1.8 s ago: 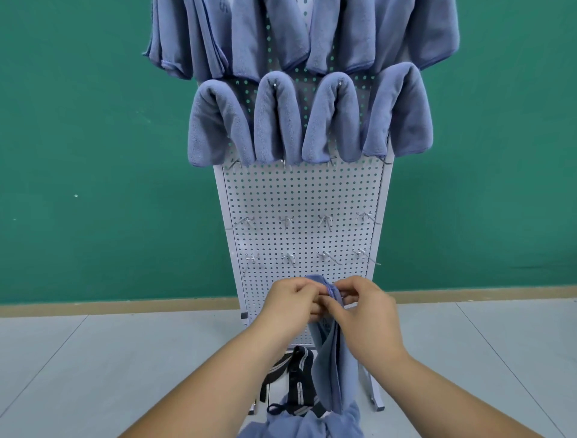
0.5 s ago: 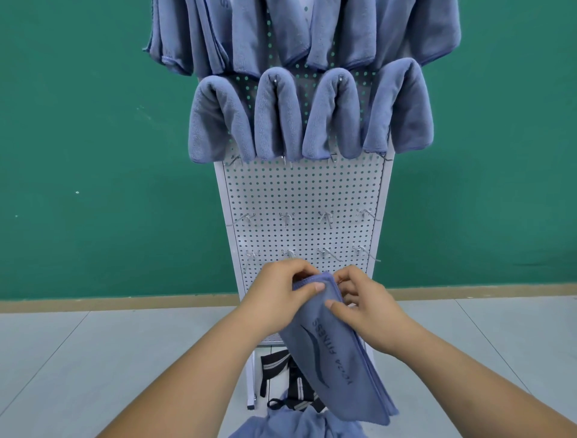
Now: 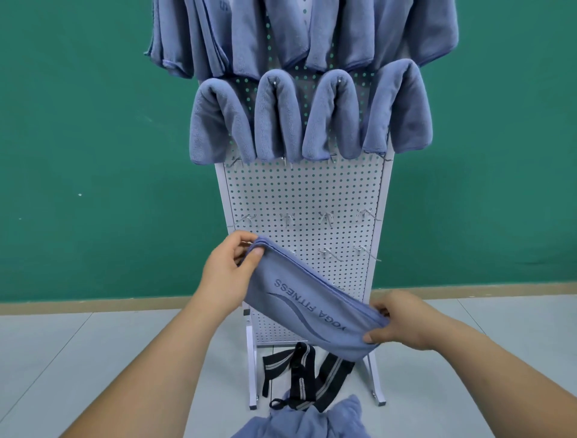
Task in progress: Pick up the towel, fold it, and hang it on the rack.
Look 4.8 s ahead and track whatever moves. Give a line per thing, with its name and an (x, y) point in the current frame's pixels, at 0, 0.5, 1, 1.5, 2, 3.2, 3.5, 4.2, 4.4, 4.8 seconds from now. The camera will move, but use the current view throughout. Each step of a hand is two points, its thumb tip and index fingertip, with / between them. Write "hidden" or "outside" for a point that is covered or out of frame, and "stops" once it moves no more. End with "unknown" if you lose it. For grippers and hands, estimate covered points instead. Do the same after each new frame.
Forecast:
blue towel with YOGA FITNESS print: (311, 303) (320, 305) (323, 293) (322, 294) (327, 285) (271, 289) (251, 248) (240, 172) (244, 164) (244, 190)
left hand: (259, 247)/(262, 243) (258, 268)/(243, 259) (247, 269)/(254, 255) (273, 293)/(273, 273) (265, 276)/(265, 275) (261, 292)/(253, 279) (208, 252)/(216, 244) (200, 172)/(206, 166) (206, 164)/(210, 164) (225, 204)/(221, 203)
right hand: (366, 341)/(385, 324) (382, 273)/(388, 249) (393, 269)/(384, 258) (382, 281)/(372, 271) (389, 273)/(385, 265) (268, 287)/(279, 279) (262, 255)/(264, 244) (254, 172)/(253, 165) (256, 162)/(256, 158) (243, 201)/(251, 177)

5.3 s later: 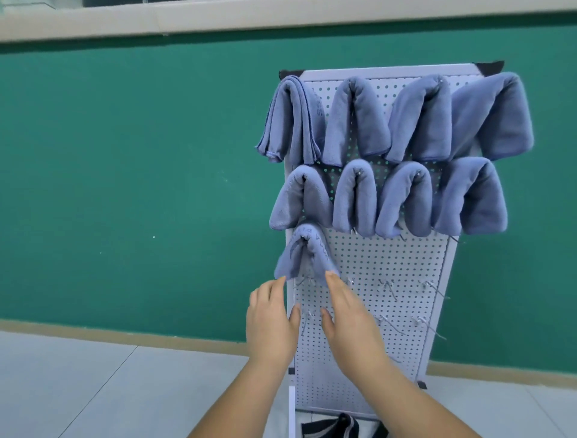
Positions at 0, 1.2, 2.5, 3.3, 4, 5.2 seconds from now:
blue towel: hidden outside outside outside (425, 404) outside
left hand: (299, 303)/(284, 277) outside (367, 372)/(371, 374) (397, 371)/(397, 370) (353, 374)/(355, 372) (389, 359)/(388, 367)
right hand: (324, 306)/(330, 270) outside (429, 343)/(438, 364) (398, 389)/(401, 381) (483, 332)/(478, 346) (405, 384)/(405, 371)

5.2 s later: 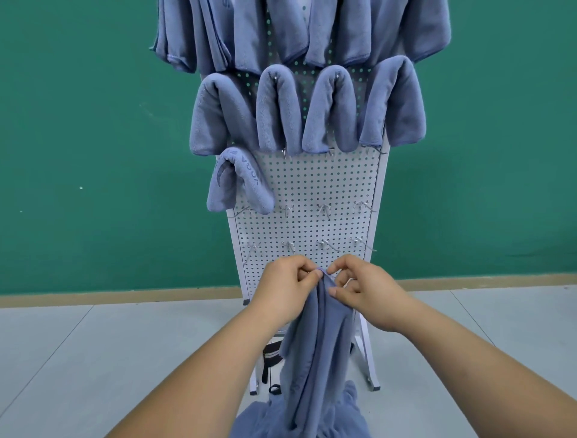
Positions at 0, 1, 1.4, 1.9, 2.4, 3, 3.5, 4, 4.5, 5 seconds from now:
blue towel: (317, 352) (323, 327) (331, 341) (312, 342) (333, 337) (326, 329) (319, 295) (320, 315) (331, 268) (327, 331)
left hand: (317, 271)/(317, 277) (262, 275)/(264, 273) (296, 268)/(298, 259) (328, 280)/(325, 262) (327, 281)/(326, 270) (266, 245)/(266, 247) (248, 256)/(250, 257) (236, 256)/(241, 256) (238, 232)/(243, 235) (297, 269)/(297, 271)
right hand: (330, 289)/(331, 278) (383, 265)/(375, 265) (341, 283)/(338, 283) (329, 276)/(337, 263) (331, 282)/(338, 284) (374, 296)/(378, 292) (403, 273)/(406, 273) (402, 265)/(410, 267) (419, 233)/(414, 237) (356, 262)/(357, 264)

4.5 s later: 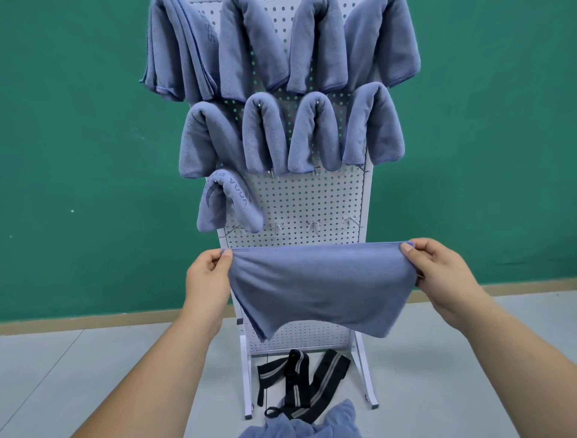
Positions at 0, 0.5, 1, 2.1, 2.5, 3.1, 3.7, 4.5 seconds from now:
blue towel: (320, 284) (318, 349) (318, 355) (316, 326) (326, 342) (311, 342) (309, 309) (317, 302)
left hand: (228, 251)/(232, 255) (286, 286)/(287, 289) (306, 295)/(312, 297) (280, 286)/(279, 282) (296, 298)/(293, 277) (309, 287)/(308, 286) (246, 258)/(249, 258) (246, 279)/(240, 258)
right hand: (403, 247)/(399, 251) (344, 278)/(346, 280) (316, 295)/(313, 295) (361, 286)/(358, 286) (335, 293)/(334, 292) (322, 331)/(318, 308) (366, 338)/(378, 328) (385, 274)/(378, 262)

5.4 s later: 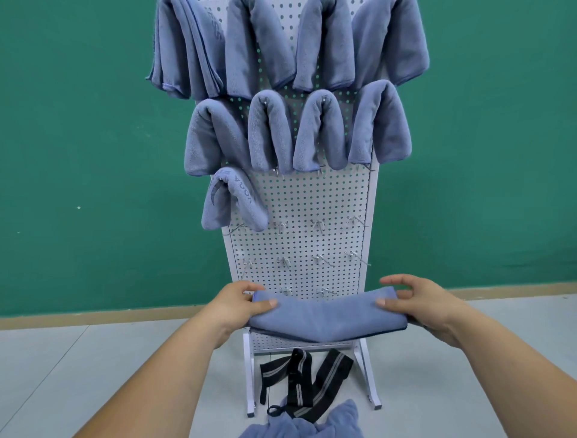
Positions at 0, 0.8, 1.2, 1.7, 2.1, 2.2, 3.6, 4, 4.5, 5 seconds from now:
blue towel: (326, 318) (314, 291) (305, 274) (279, 190) (286, 187) (285, 187) (280, 197) stops
left hand: (277, 302)/(266, 291) (296, 291)/(287, 269) (295, 282)/(299, 259) (254, 195)/(254, 169) (254, 185)/(263, 164) (254, 186)/(263, 166) (274, 278)/(267, 259) (290, 409)/(289, 378) outside (328, 430)/outside
right hand: (377, 303)/(380, 286) (330, 296)/(329, 271) (301, 274)/(309, 257) (287, 187)/(281, 170) (297, 181)/(291, 174) (296, 182)/(292, 174) (296, 279)/(302, 249) (323, 399)/(320, 370) outside outside

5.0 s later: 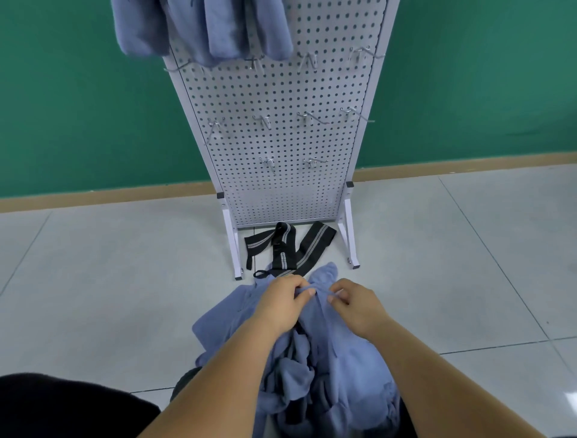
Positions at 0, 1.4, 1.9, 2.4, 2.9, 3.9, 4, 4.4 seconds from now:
blue towel: (338, 339) (328, 235) (344, 235) (330, 208) (340, 212) (310, 179) (310, 190) (333, 228)
left hand: (311, 289)/(307, 296) (302, 150)/(305, 156) (324, 156)/(324, 156) (250, 121)/(247, 127) (320, 167)/(329, 145) (219, 138)/(224, 143) (228, 143)/(232, 143) (291, 156)/(289, 142)
right hand: (333, 299)/(332, 297) (341, 172)/(346, 177) (330, 162)/(335, 168) (370, 167)/(376, 170) (334, 158)/(338, 164) (397, 148)/(405, 148) (395, 138)/(399, 137) (368, 160)/(341, 142)

